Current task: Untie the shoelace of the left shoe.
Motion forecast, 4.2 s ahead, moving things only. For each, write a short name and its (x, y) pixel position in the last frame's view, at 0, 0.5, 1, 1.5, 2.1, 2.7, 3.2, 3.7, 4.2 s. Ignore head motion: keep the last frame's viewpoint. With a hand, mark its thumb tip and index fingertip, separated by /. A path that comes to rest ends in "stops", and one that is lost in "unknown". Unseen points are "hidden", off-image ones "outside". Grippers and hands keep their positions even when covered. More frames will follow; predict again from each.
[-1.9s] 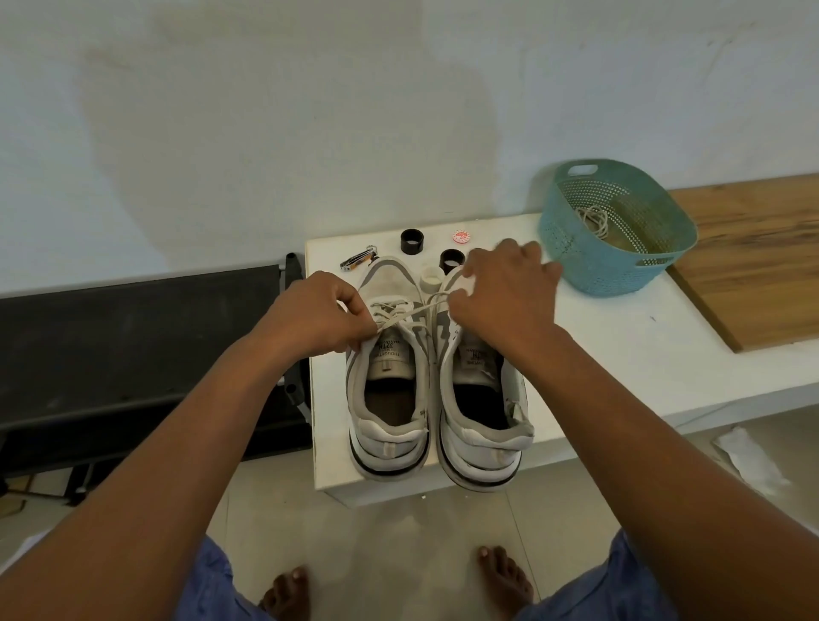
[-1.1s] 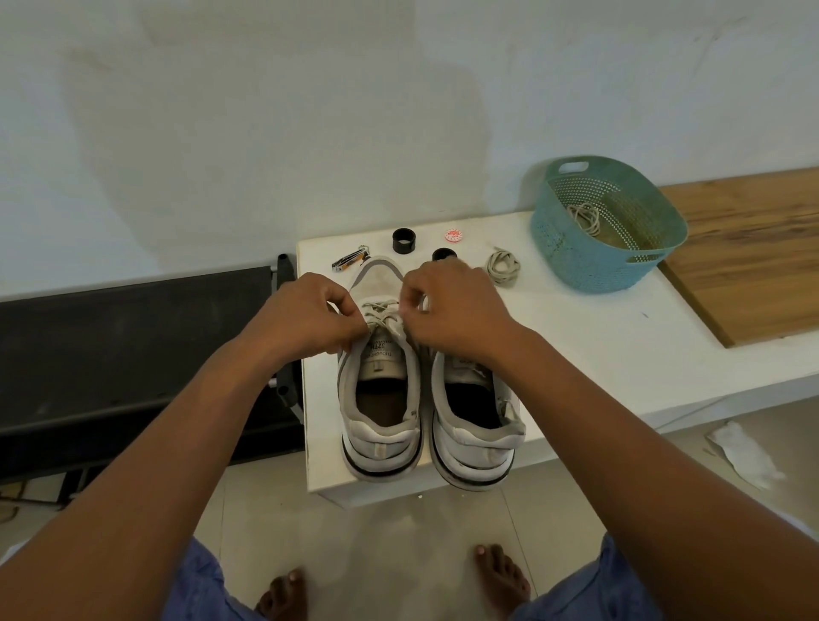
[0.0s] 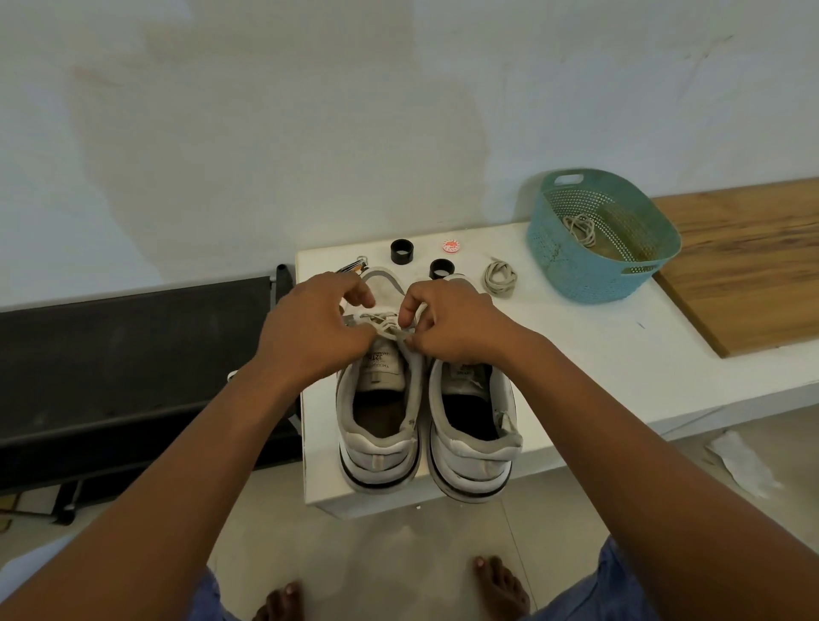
left hand: (379, 328)/(374, 313) (330, 307)/(328, 295) (351, 298)/(353, 301) (405, 341)/(386, 340) (399, 338)/(385, 331) (373, 299)/(367, 307) (309, 292)/(307, 303) (367, 331)/(359, 339) (363, 330)/(353, 339)
right hand: (416, 340)/(404, 326) (416, 341)/(403, 328) (417, 342)/(403, 328) (410, 345)/(407, 338) (407, 343)/(403, 338) (408, 336)/(407, 329) (415, 336)/(421, 336) (382, 334)/(377, 315) (411, 313)/(408, 297)

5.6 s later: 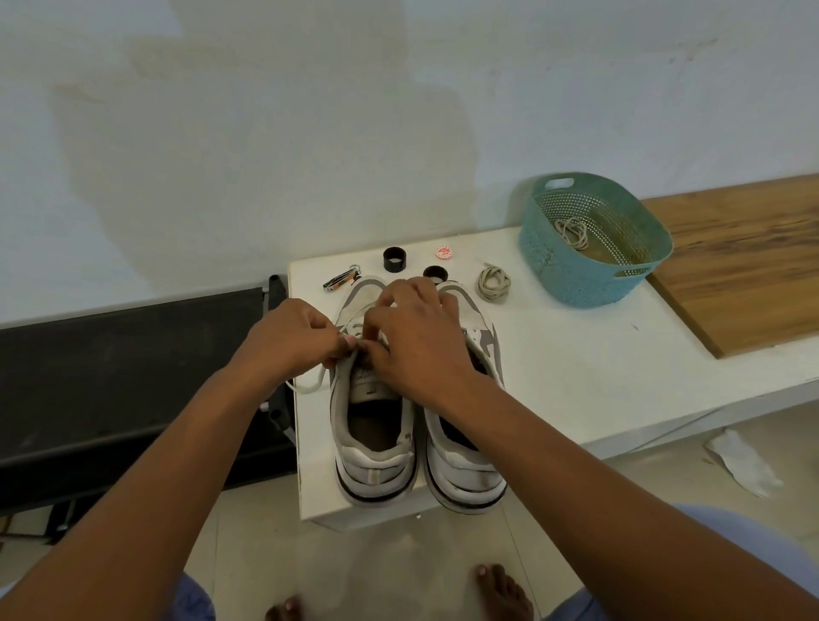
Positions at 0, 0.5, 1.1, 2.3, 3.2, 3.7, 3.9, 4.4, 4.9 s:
white shoelace: (357, 338) (355, 337) (360, 333) (385, 330) (382, 334) (387, 331) (386, 332) (365, 327) (384, 329)
left hand: (356, 337)/(344, 356) (354, 339)/(346, 356) (354, 337)/(345, 354) (374, 324)/(371, 314) (385, 342)/(377, 321) (379, 335)/(374, 326) (378, 334)/(373, 325) (332, 308)/(330, 294) (371, 320)/(366, 319)
right hand: (374, 334)/(379, 327) (369, 345)/(372, 334) (380, 328)/(382, 324) (406, 338)/(400, 333) stops

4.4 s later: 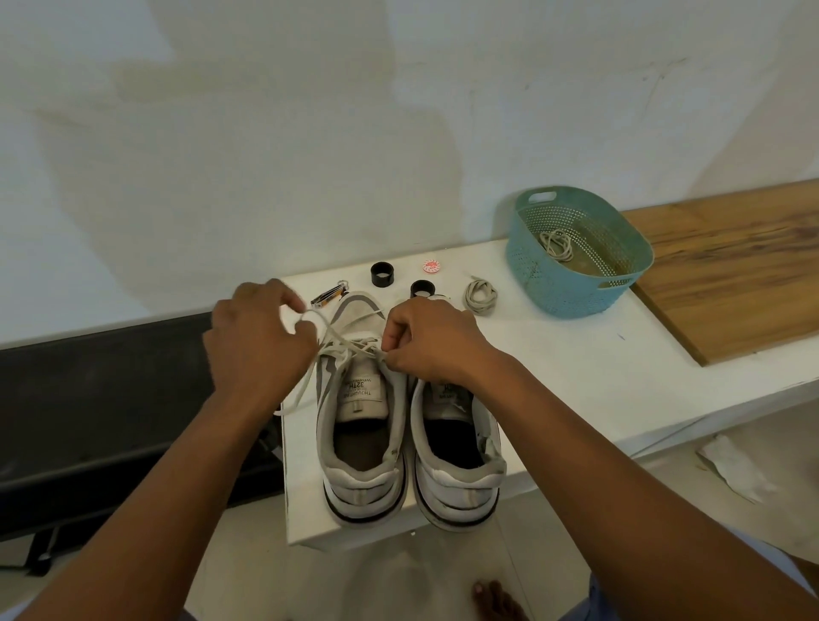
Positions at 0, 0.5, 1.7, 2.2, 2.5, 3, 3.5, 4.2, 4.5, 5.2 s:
white shoelace: (351, 344) (370, 345) (371, 349) (372, 350) (372, 349) (371, 348) (360, 347) (371, 348) stops
left hand: (317, 326)/(315, 312) (356, 336)/(351, 336) (368, 348)/(356, 340) (368, 346)/(358, 341) (365, 344)/(357, 341) (363, 343)/(355, 341) (328, 328)/(316, 342) (371, 342)/(362, 339) (362, 343)/(355, 347) (362, 344)/(360, 341)
right hand: (390, 353)/(387, 349) (386, 354)/(386, 349) (382, 354)/(387, 348) (383, 354)/(386, 349) (382, 354)/(387, 349) (383, 354)/(387, 348) (385, 355)/(388, 348) (376, 353)/(382, 339) (378, 354)/(380, 342) (379, 351)/(375, 327)

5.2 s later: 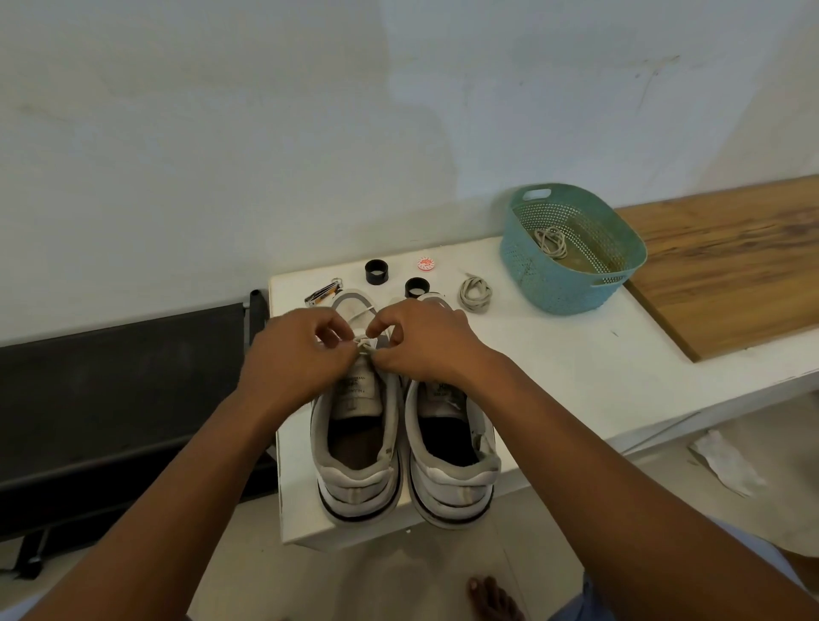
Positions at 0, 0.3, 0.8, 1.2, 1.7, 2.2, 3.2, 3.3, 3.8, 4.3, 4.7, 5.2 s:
white shoelace: (363, 346) (361, 343) (348, 342) (327, 346) (347, 341) (346, 340) (343, 344) (348, 343) (349, 342) (350, 343) (331, 346) (336, 345)
left hand: (356, 342)/(354, 338) (342, 333)/(341, 339) (297, 324)/(301, 320) (301, 328)/(303, 334) (320, 350)/(320, 366) (320, 349)/(325, 363) (322, 349)/(323, 364) (322, 348)/(324, 364) (324, 348)/(323, 364) (326, 351)/(320, 369) (314, 343)/(312, 356) (325, 339)/(314, 360)
right hand: (373, 349)/(370, 324) (372, 350)/(375, 332) (374, 353)/(372, 337) (362, 359)/(347, 339) (381, 332)/(385, 325) (384, 317)/(383, 312) (383, 319)/(385, 316) (398, 310)/(396, 301) (391, 315)/(391, 300) (391, 311)/(389, 309) (351, 346)/(352, 337) (352, 349)/(350, 340)

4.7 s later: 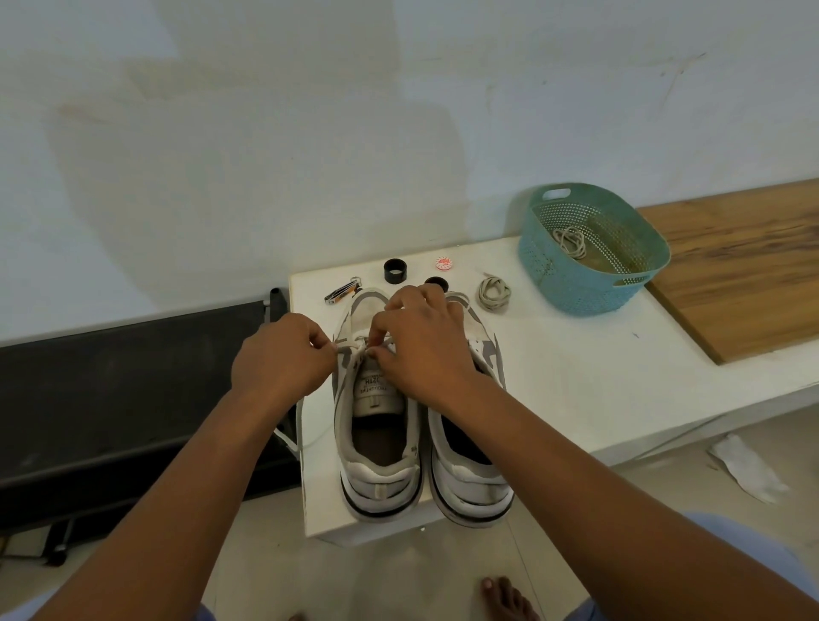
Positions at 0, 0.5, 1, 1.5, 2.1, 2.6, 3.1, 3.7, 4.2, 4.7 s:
white shoelace: (353, 344) (359, 343) (360, 344) (368, 341) (359, 345) (372, 342) (379, 342) (370, 341) (372, 345) (381, 336)
left hand: (337, 341)/(335, 353) (348, 337)/(337, 358) (354, 340)/(338, 363) (368, 338)/(337, 372) (357, 344)/(343, 367) (355, 343)/(357, 362) (371, 346)/(364, 353) (360, 332)/(363, 339) (371, 344)/(364, 350) (363, 335)/(349, 360)
right hand: (374, 344)/(374, 336) (375, 347)/(372, 338) (374, 347)/(373, 337) (377, 345)/(375, 338) (373, 347)/(374, 338) (396, 339)/(392, 334) (406, 340)/(395, 334) (376, 346)/(383, 342) (375, 344)/(374, 337) (408, 314)/(412, 327)

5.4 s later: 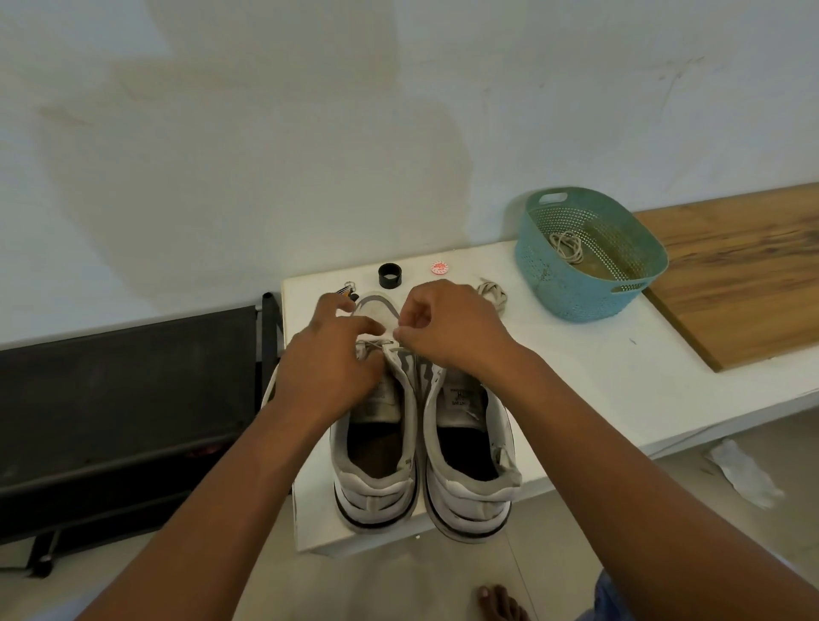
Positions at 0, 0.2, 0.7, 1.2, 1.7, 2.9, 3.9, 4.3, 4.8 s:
white shoelace: (383, 342) (384, 347) (380, 341) (380, 343) (379, 344) (368, 332) (362, 328) (379, 345) (368, 328)
left hand: (382, 351)/(379, 326) (382, 353)/(380, 333) (358, 324)/(357, 327) (374, 336)/(377, 333) (358, 332)/(367, 311) (322, 303)/(330, 303) (302, 287)/(311, 280) (375, 324)/(363, 325) (342, 287)/(342, 294)
right hand: (395, 331)/(401, 323) (382, 358)/(389, 338) (394, 358)/(407, 352) (390, 349)/(402, 349) (400, 357)/(403, 350) (400, 353)/(405, 348) (394, 351)/(403, 350) (387, 349)/(401, 348) (397, 351)/(408, 350)

